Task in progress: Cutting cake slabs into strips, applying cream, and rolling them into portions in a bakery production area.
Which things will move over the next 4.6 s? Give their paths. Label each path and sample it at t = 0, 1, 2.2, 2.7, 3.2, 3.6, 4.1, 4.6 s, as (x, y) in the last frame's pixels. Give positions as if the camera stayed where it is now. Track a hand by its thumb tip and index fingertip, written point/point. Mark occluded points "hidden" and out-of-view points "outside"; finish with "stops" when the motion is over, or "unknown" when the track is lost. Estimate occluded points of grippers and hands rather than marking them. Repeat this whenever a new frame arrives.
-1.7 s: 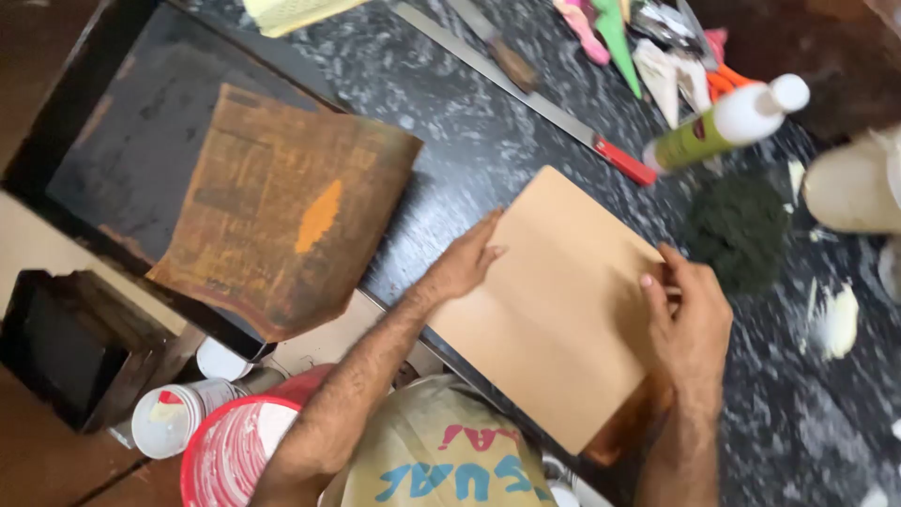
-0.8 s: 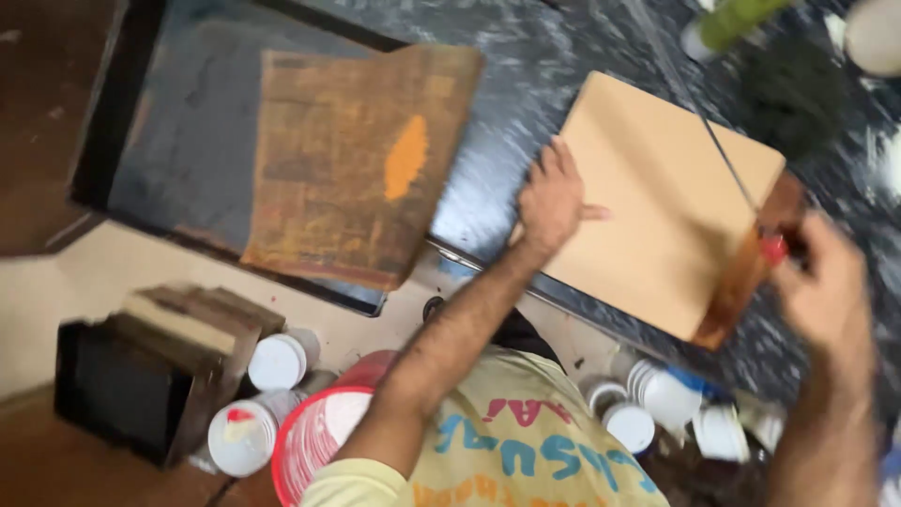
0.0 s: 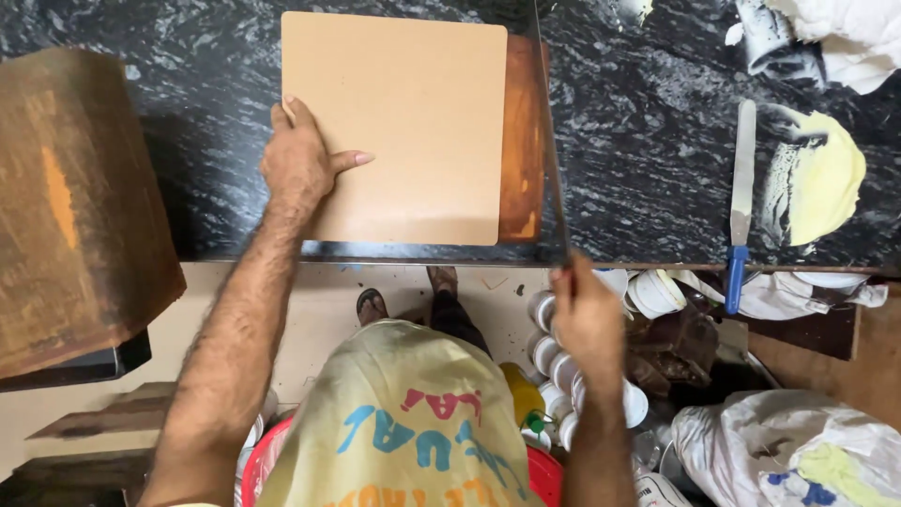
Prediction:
tan square cake board: (394, 130) (410, 146) (259, 173) (288, 193) stops
long red-handled knife: (553, 148) (507, 188) (506, 188) (506, 197) (494, 201) stops
left hand: (370, 162)/(285, 98) (379, 159)/(287, 95) (196, 177)/(178, 168) (434, 161)/(420, 141) (486, 155)/(460, 169) (484, 159)/(456, 175) (486, 157)/(458, 169) (486, 148)/(463, 159)
right hand: (558, 271)/(563, 251) (492, 286)/(501, 287) (487, 283)/(498, 283) (492, 283)/(501, 283) (477, 266)/(490, 264) (479, 265)/(491, 263) (478, 265)/(491, 260) (477, 269)/(489, 268)

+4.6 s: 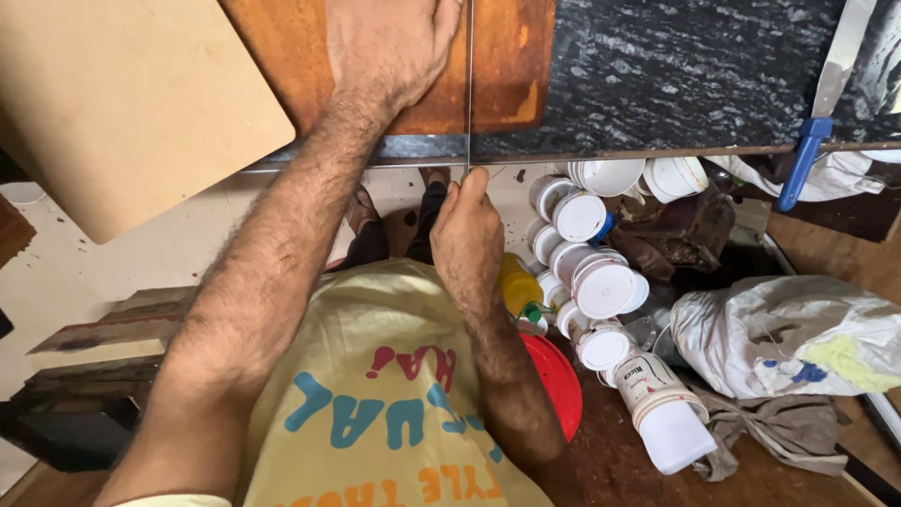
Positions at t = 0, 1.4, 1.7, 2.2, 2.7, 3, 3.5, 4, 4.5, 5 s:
tan square cake board: (134, 87) (134, 87) (134, 87) (134, 87) (134, 87) (134, 87) (62, 65) (24, 96) (83, 75) (96, 81)
long red-handled knife: (469, 77) (473, 65) (475, 69) (468, 65) (468, 85) (498, 52) outside (511, 11) outside outside
large brown cake slab: (394, 42) (394, 42) (394, 42) (394, 42) (394, 42) (394, 42) (394, 42) (394, 42) (394, 42) outside
brown cake strip: hidden hidden hidden hidden hidden (543, 6) outside outside stops
right hand: (451, 185)/(468, 183) (454, 179)/(471, 178) (454, 190)/(472, 188) (454, 170)/(472, 168) (454, 179)/(469, 176) (486, 200)/(504, 192) (519, 175)/(547, 173) (532, 165)/(556, 157) (543, 135)/(562, 122) (477, 93)/(458, 101)

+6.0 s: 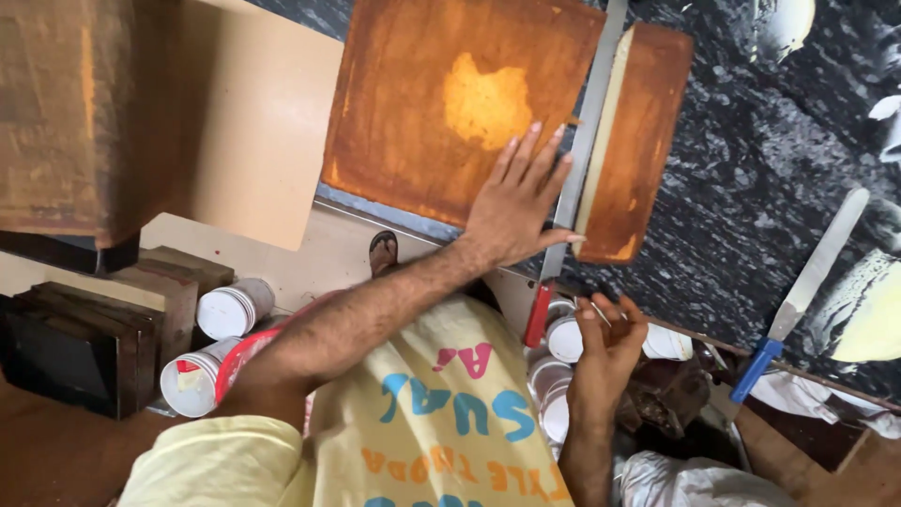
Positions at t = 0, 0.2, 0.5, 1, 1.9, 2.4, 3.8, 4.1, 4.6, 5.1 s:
long red-handled knife: (577, 169) (577, 169) (577, 169) (577, 169) (577, 169) (577, 169) (577, 169) (577, 169) (573, 190) (724, 241)
large brown cake slab: (458, 101) (458, 101) (458, 101) (458, 101) (469, 111) (472, 103) (443, 112) (444, 106) (434, 113) (434, 113)
left hand: (580, 239)/(566, 155) (567, 178)/(551, 94) (561, 211)/(563, 131) (542, 44)/outside outside (287, 5)/outside (305, 174)/(261, 125) (364, 143)/(322, 80) (404, 146)/(369, 101) (705, 186)/(669, 113)
right hand: (587, 316)/(621, 299) (605, 323)/(633, 307) (613, 324)/(631, 305) (639, 344)/(650, 330) (636, 357)/(645, 342) (610, 347)/(622, 331) (591, 117)/(585, 102) (477, 149)/(541, 109) (511, 320)/(547, 279) (664, 401)/(650, 404)

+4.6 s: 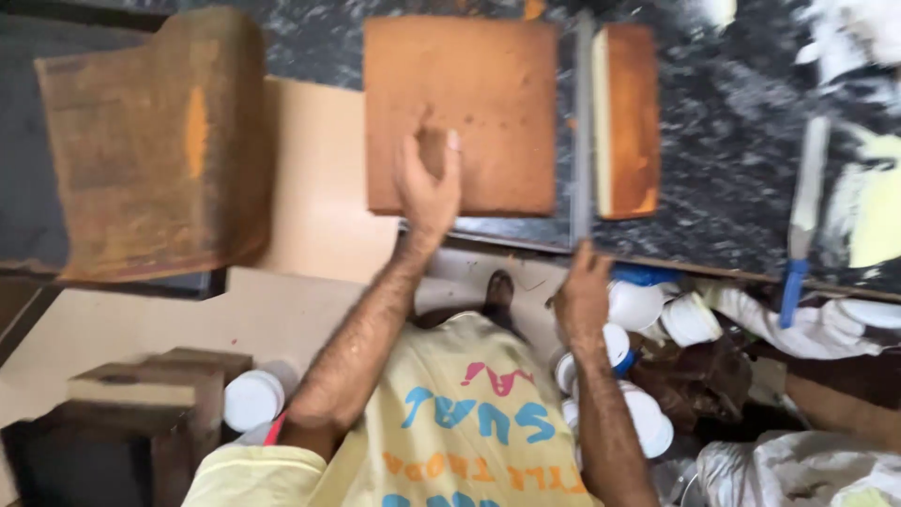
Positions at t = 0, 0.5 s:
long red-handled knife: (583, 169) (710, 172)
left hand: (453, 136)/(420, 105) (694, 129)/(650, 77)
right hand: (562, 288)/(585, 240) (723, 312)/(712, 321)

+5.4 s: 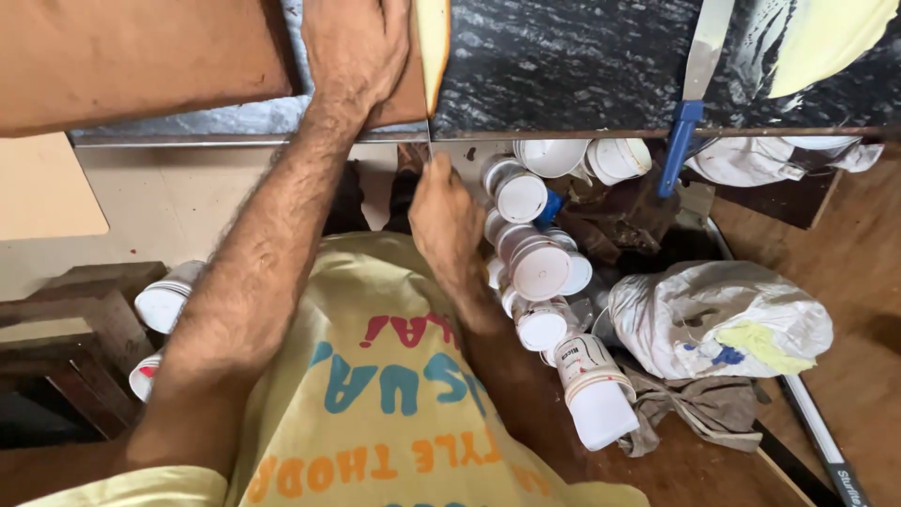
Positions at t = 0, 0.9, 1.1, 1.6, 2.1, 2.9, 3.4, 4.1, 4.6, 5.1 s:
long red-handled knife: (425, 77) outside stops
large brown cake slab: (134, 42) (134, 42) (134, 42) (134, 42) outside outside outside outside outside outside
blue-handled palette knife: (700, 73) (763, 36) (831, 92) (644, 120) outside outside outside outside outside outside
right hand: (426, 173)/(438, 176) (705, 138)/(754, 94) (744, 162)/(784, 132) (621, 184)/(606, 174) (148, 36)/outside (220, 141)/(205, 87) (273, 252)/(263, 208) (245, 16)/outside (284, 266)/(259, 217) (113, 27)/outside

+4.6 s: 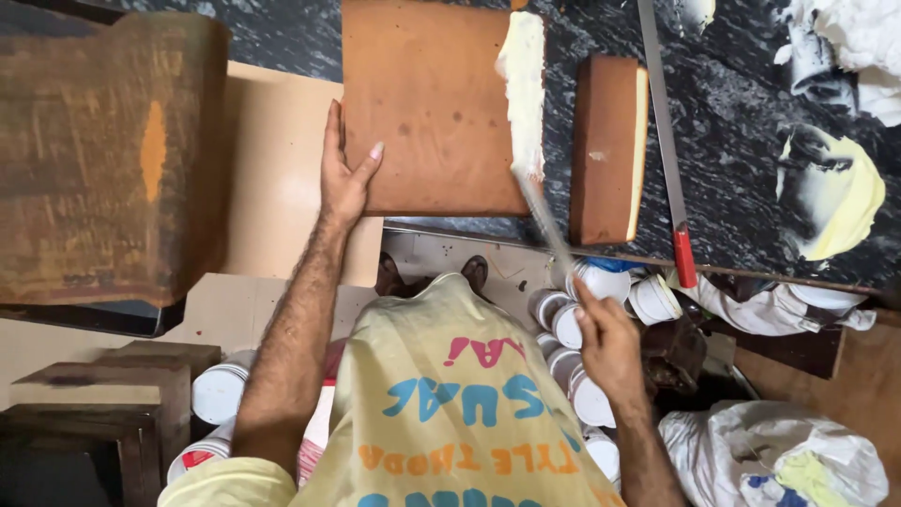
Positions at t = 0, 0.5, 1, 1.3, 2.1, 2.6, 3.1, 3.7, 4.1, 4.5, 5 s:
brown cake strip: (605, 151) (605, 151) (605, 151) (605, 151) (605, 151) (605, 151) (621, 142) stops
thin pale cake slice: (638, 152) (638, 152) (638, 152) (638, 152) (638, 152) (638, 152) (633, 142) (733, 116) (697, 165) (566, 131) (535, 118)
blue-handled palette knife: (559, 251) (497, 118) (436, 114) (453, 115) (554, 197) outside outside stops
left hand: (380, 150)/(333, 104) (380, 150)/(333, 104) (379, 150)/(336, 104) (376, 150)/(337, 105) (379, 152)/(339, 108) (385, 147)/(344, 115) (648, 249)/(662, 224) (657, 251)/(661, 225) (614, 133)/(649, 178) (595, 127)/(610, 103) (557, 154)/(559, 143)
right hand: (571, 305)/(570, 269) (517, 161)/(525, 130) (487, 171)/(495, 139) (519, 176)/(518, 135) (559, 224)/(557, 199) (735, 231)/(761, 208) (627, 228)/(643, 225) (792, 142)/(852, 112) (773, 213)/(746, 176) (659, 120)/(656, 94) (577, 77)/(573, 44)

